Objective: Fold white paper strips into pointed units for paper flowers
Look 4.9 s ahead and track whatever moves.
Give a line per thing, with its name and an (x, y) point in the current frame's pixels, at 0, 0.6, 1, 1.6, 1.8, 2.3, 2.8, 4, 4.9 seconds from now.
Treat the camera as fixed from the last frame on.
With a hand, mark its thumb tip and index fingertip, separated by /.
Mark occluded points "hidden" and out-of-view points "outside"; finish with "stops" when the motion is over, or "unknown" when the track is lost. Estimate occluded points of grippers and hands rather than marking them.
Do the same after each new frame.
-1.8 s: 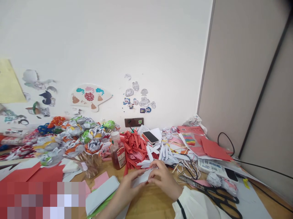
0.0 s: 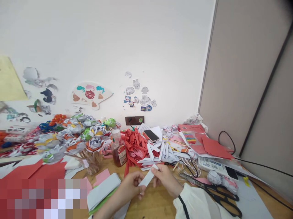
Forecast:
folded white paper strip: (147, 178) (147, 178) (144, 186) (145, 183) (147, 188) (149, 189) (149, 189) (151, 195) (152, 193)
left hand: (150, 186)/(145, 183) (148, 186)/(146, 183) (144, 173)/(148, 181) (148, 180)/(146, 174) (148, 185)/(148, 179) (146, 172)/(145, 180) (145, 171)/(144, 179) (146, 174)/(145, 184) (145, 177)/(144, 185)
right hand: (152, 167)/(151, 175) (154, 165)/(152, 171) (153, 170)/(151, 175) (149, 172)/(147, 172) (150, 171)/(147, 171) (148, 177)/(143, 174) (148, 176)/(144, 174) (148, 178)/(149, 178) (150, 177)/(148, 179)

